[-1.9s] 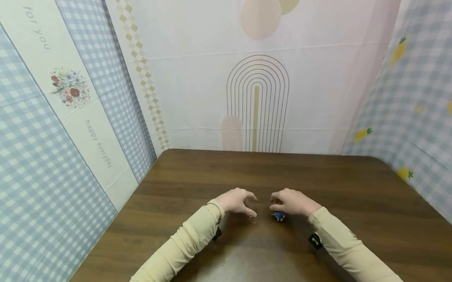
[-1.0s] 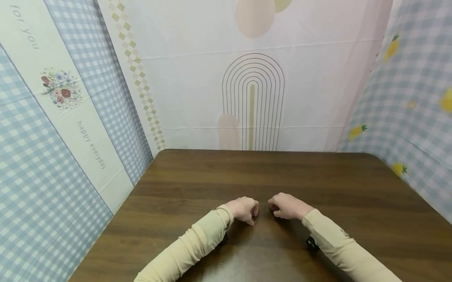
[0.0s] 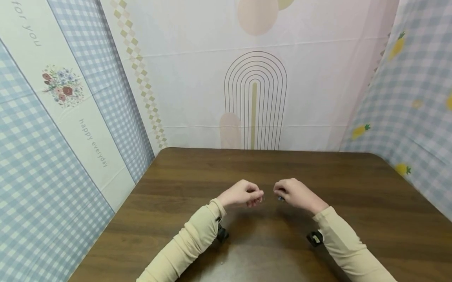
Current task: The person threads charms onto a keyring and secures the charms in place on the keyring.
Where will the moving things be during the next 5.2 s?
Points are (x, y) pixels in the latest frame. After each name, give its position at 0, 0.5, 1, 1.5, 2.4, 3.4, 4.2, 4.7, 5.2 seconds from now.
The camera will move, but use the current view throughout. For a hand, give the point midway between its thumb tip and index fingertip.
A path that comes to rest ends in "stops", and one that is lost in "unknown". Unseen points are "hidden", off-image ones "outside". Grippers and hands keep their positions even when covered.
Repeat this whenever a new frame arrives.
metal keyring: (260, 199) (262, 153) (256, 154) (264, 158) (266, 164) (263, 166) stops
small blue charm: (280, 197) (274, 175) (271, 177) (270, 172) (271, 172) hidden (269, 174) (264, 178) (265, 182)
left hand: (263, 197) (266, 155) (259, 157) (264, 161) (268, 168) (265, 170) (268, 167) (262, 164) (260, 165)
right hand: (275, 193) (270, 169) (267, 170) (269, 166) (270, 165) unknown

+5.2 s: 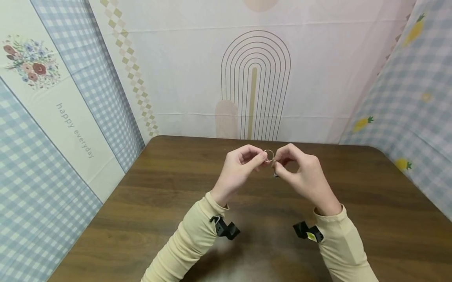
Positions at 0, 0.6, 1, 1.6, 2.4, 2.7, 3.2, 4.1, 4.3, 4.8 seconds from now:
metal keyring: (268, 156) (265, 159) (269, 156) (274, 146) (276, 139) (272, 145) (272, 155) (269, 156) (270, 152) (273, 148)
small blue charm: (276, 173) (284, 171) (288, 166) (295, 151) (295, 147) (292, 153) (291, 159) (291, 162) (292, 159) (295, 154)
left hand: (267, 155) (267, 154) (270, 152) (276, 141) (278, 135) (273, 140) (274, 150) (271, 151) (272, 149) (273, 144)
right hand: (277, 163) (273, 163) (277, 158) (283, 147) (284, 142) (283, 149) (281, 154) (278, 156) (280, 153) (282, 150)

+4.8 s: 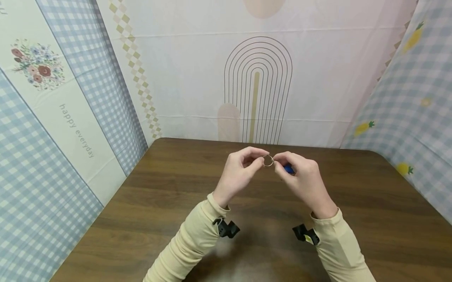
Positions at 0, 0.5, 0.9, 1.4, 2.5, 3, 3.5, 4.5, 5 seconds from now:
metal keyring: (268, 161) (269, 157) (267, 162) (263, 165) (263, 165) (256, 171) (260, 166) (262, 164) (261, 168)
small blue charm: (290, 168) (291, 167) (288, 170) (285, 174) (284, 176) (277, 182) (281, 178) stops
left hand: (267, 157) (269, 155) (266, 157) (264, 159) (262, 163) (256, 165) (257, 162) (261, 160) (261, 162)
right hand: (277, 163) (279, 161) (276, 164) (273, 167) (270, 169) (265, 172) (267, 168) (269, 165) (270, 169)

